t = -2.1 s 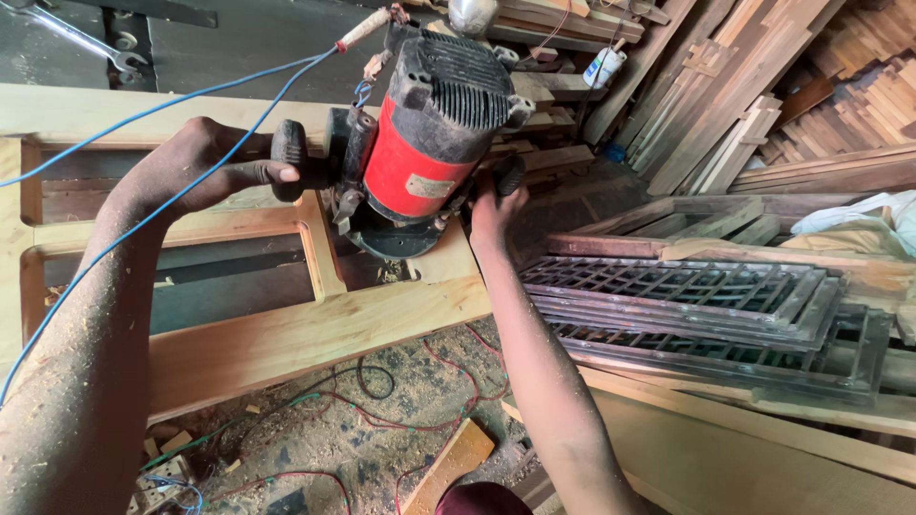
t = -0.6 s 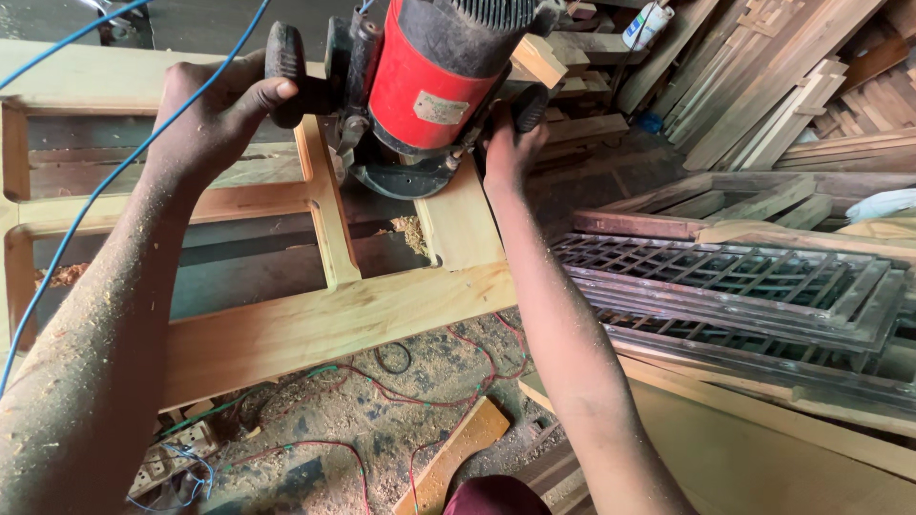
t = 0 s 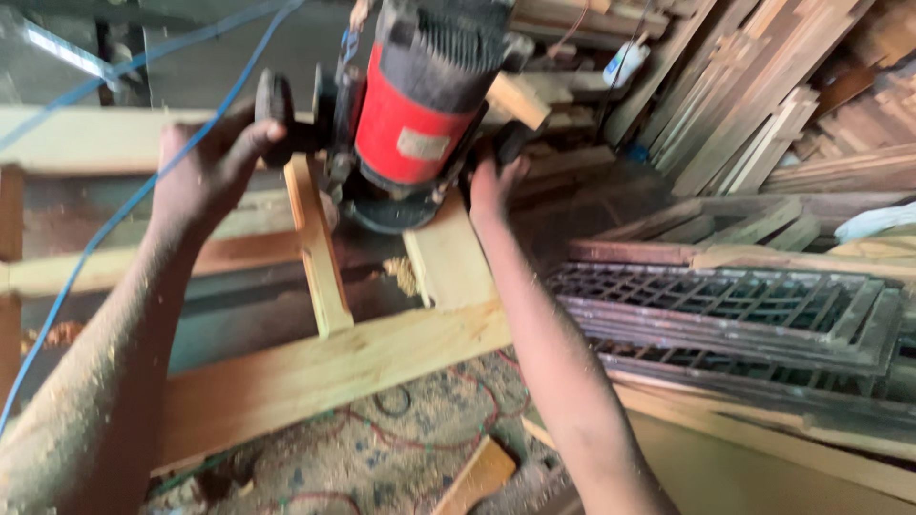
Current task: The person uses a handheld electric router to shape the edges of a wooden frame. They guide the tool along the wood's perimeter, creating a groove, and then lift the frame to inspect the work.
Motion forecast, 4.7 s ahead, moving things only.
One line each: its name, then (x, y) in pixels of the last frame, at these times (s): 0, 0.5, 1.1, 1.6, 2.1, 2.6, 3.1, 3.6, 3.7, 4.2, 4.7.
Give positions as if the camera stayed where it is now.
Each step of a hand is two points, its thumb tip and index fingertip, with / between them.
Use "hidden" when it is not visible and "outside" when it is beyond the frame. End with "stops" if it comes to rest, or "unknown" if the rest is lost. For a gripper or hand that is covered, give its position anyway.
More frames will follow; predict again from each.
red and black electric router: (415, 112) (408, 106) (397, 105) (395, 97) (390, 101) (369, 98) (351, 94) (353, 95) (355, 101) (363, 120) (375, 143)
left hand: (281, 125)/(270, 98) (265, 121)/(253, 94) (260, 122)/(249, 122) (252, 107)/(243, 92) (248, 105)/(240, 84) (223, 102)/(220, 87) (195, 95)/(190, 72) (149, 49)/(187, 115) (144, 45)/(180, 125) (139, 59)/(184, 141) (137, 99)/(179, 179)
right hand: (485, 142)/(506, 137) (477, 134)/(495, 133) (466, 135)/(476, 135) (462, 128)/(473, 127) (462, 132)/(472, 132) (447, 131)/(453, 139) (430, 124)/(438, 140) (429, 118)/(436, 133) (430, 122)/(437, 137) (441, 146)/(447, 154) (452, 161)/(459, 172)

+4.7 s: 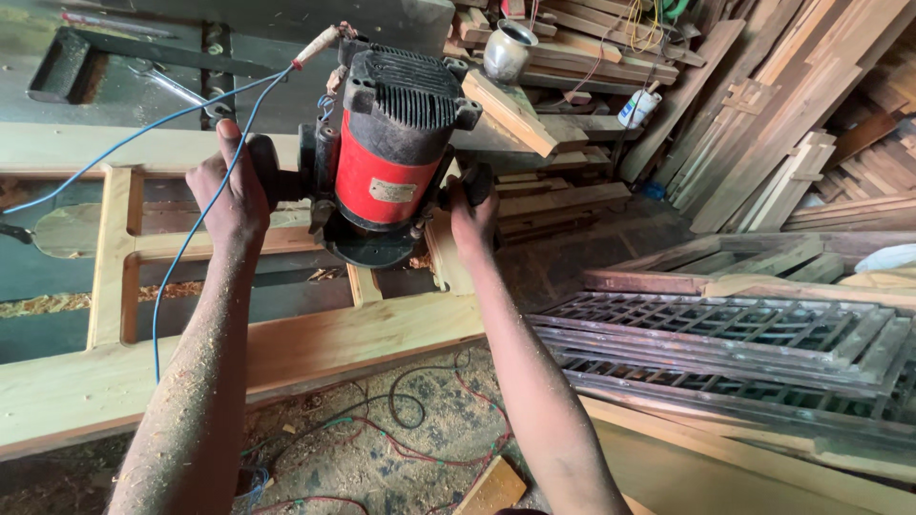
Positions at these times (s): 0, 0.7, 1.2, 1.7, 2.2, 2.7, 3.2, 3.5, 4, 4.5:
red and black electric router: (389, 162) (397, 201) (407, 204) (408, 210) (411, 211) (407, 211) (401, 204) (402, 214) (407, 220) (405, 227)
left hand: (227, 123)/(244, 183) (215, 168)/(244, 222) (221, 170)/(249, 225) (222, 178)/(246, 235) (220, 181)/(246, 241) (215, 190)/(256, 234) (211, 184)/(246, 236) (208, 184)/(241, 235) (207, 191)/(250, 232) (206, 193)/(245, 241)
right hand: (451, 179)/(457, 188) (461, 210)/(467, 218) (474, 219)/(480, 220) (473, 223)/(480, 227) (476, 225)/(486, 222) (475, 222)/(482, 223) (471, 215)/(476, 221) (472, 221)/(478, 229) (476, 225)/(483, 233) (479, 242)/(487, 237)

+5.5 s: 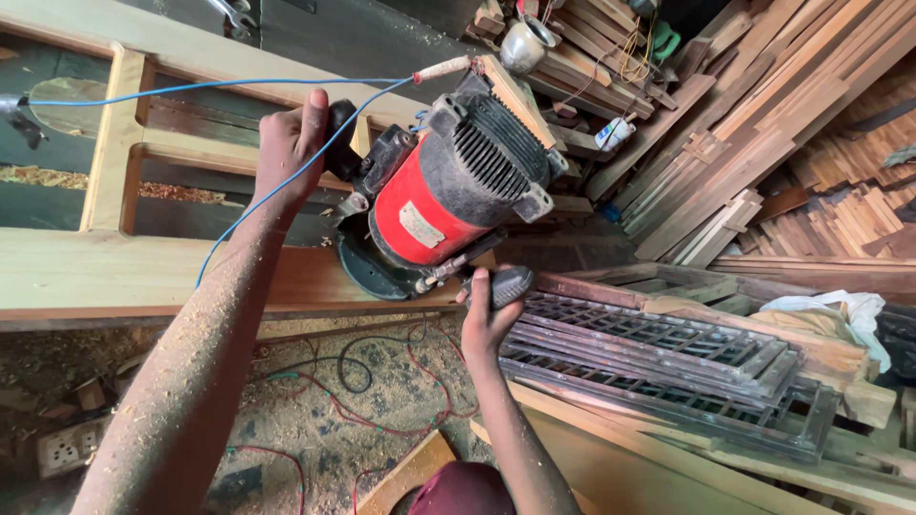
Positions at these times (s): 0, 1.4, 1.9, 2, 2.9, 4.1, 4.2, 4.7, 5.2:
red and black electric router: (441, 196) (464, 204) (469, 202) (472, 204) (471, 202) (454, 201) (453, 201) (444, 198) (431, 187)
left hand: (317, 91)/(318, 145) (361, 138)/(352, 159) (364, 143)/(360, 141) (367, 147)/(361, 144) (375, 239)/(335, 189) (353, 228)/(319, 201) (350, 228)/(313, 204) (343, 221)/(312, 205) (322, 224)/(308, 199)
right hand: (482, 273)/(494, 269) (507, 262)/(512, 260) (513, 256)/(519, 250) (517, 256)/(524, 248) (513, 225)/(509, 213) (503, 211)/(508, 201) (502, 213)/(510, 199) (495, 209)/(495, 200) (482, 200)/(477, 197)

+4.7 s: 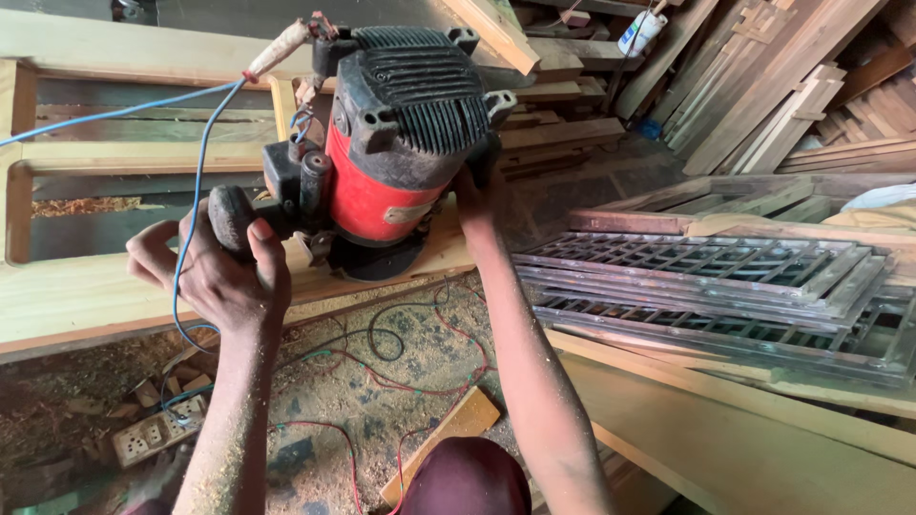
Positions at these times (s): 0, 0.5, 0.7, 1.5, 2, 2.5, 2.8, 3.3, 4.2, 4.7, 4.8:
red and black electric router: (389, 166) (369, 158) (367, 161) (354, 157) (364, 158) (362, 132) (365, 120) (362, 81) (361, 29) (355, 25) (353, 23)
left hand: (260, 222)/(230, 210) (219, 233)/(218, 205) (203, 242)/(192, 196) (186, 219)/(164, 191) (245, 183)/(200, 172) (248, 150)/(198, 154) (248, 139)/(202, 145) (251, 99)/(205, 106) (258, 45)/(209, 51) (251, 31)/(206, 42) (249, 28)/(204, 32)
right hand: (461, 164)/(460, 154) (444, 158)/(438, 155) (438, 156)/(431, 154) (432, 166)/(433, 169) (443, 167)/(445, 166) (440, 149)/(443, 149) (437, 140)/(441, 146) (433, 104)/(439, 103) (428, 56)/(428, 65) (422, 49)/(422, 62) (422, 48)/(423, 58)

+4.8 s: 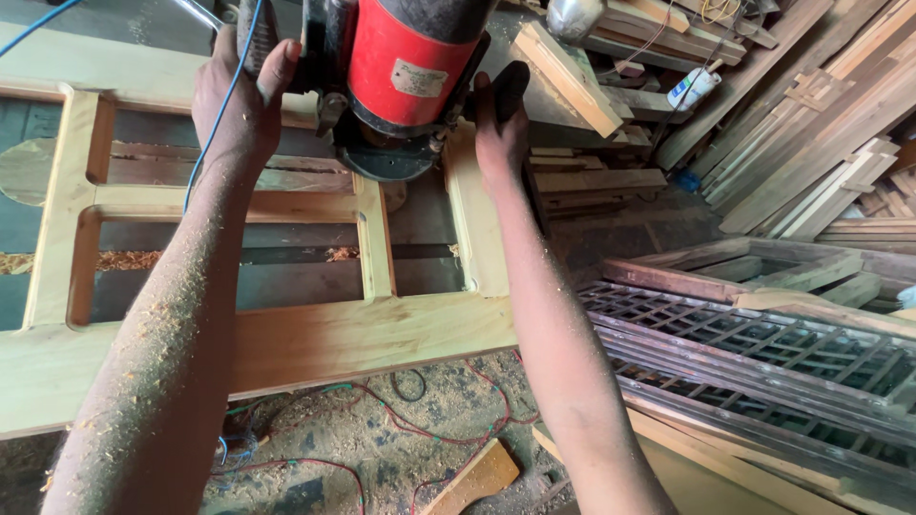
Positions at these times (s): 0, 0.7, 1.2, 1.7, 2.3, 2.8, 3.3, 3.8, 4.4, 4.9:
red and black electric router: (412, 50) (417, 56) (424, 58) (437, 66) (454, 65) (457, 57) (455, 67) (454, 82) (451, 105) (453, 113)
left hand: (302, 50)/(255, 49) (281, 75)/(244, 24) (305, 90)/(260, 34) (305, 95)/(290, 94) (320, 96)/(299, 43) (321, 96)/(293, 32) (315, 71)/(319, 60) (317, 79)/(311, 121) (313, 97)/(320, 124) (311, 101)/(311, 144)
right hand: (482, 80)/(481, 89) (485, 78)/(488, 88) (494, 75)/(502, 81) (511, 77)/(511, 80) (524, 83)/(528, 80) (526, 79)/(531, 78) (522, 89)/(533, 87) (519, 94)/(523, 93) (522, 117)/(525, 118) (525, 127)/(529, 126)

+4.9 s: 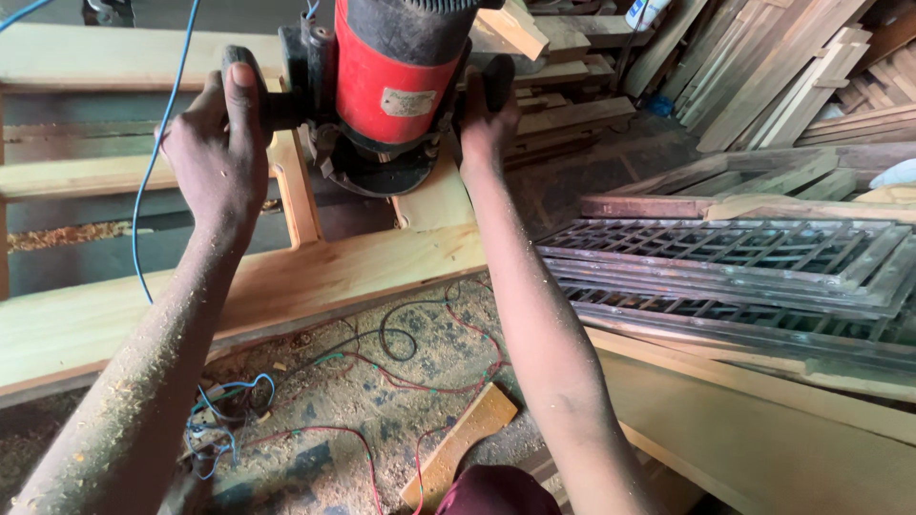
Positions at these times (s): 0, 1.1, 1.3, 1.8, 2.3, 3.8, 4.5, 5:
red and black electric router: (396, 67) (417, 100) (420, 106) (432, 121) (433, 128) (440, 136) (438, 147) (436, 138)
left hand: (239, 64)/(252, 112) (254, 104)/(249, 99) (254, 116)/(263, 120) (270, 133)/(268, 142) (269, 138)/(260, 164) (278, 141)/(262, 144) (275, 136)/(270, 125) (286, 133)/(269, 129)
right hand: (474, 77)/(479, 75) (494, 110)/(507, 92) (497, 112)/(496, 110) (506, 129)/(505, 121) (506, 136)/(512, 122) (513, 149)/(514, 139) (519, 170)/(513, 164) (516, 162)/(517, 152)

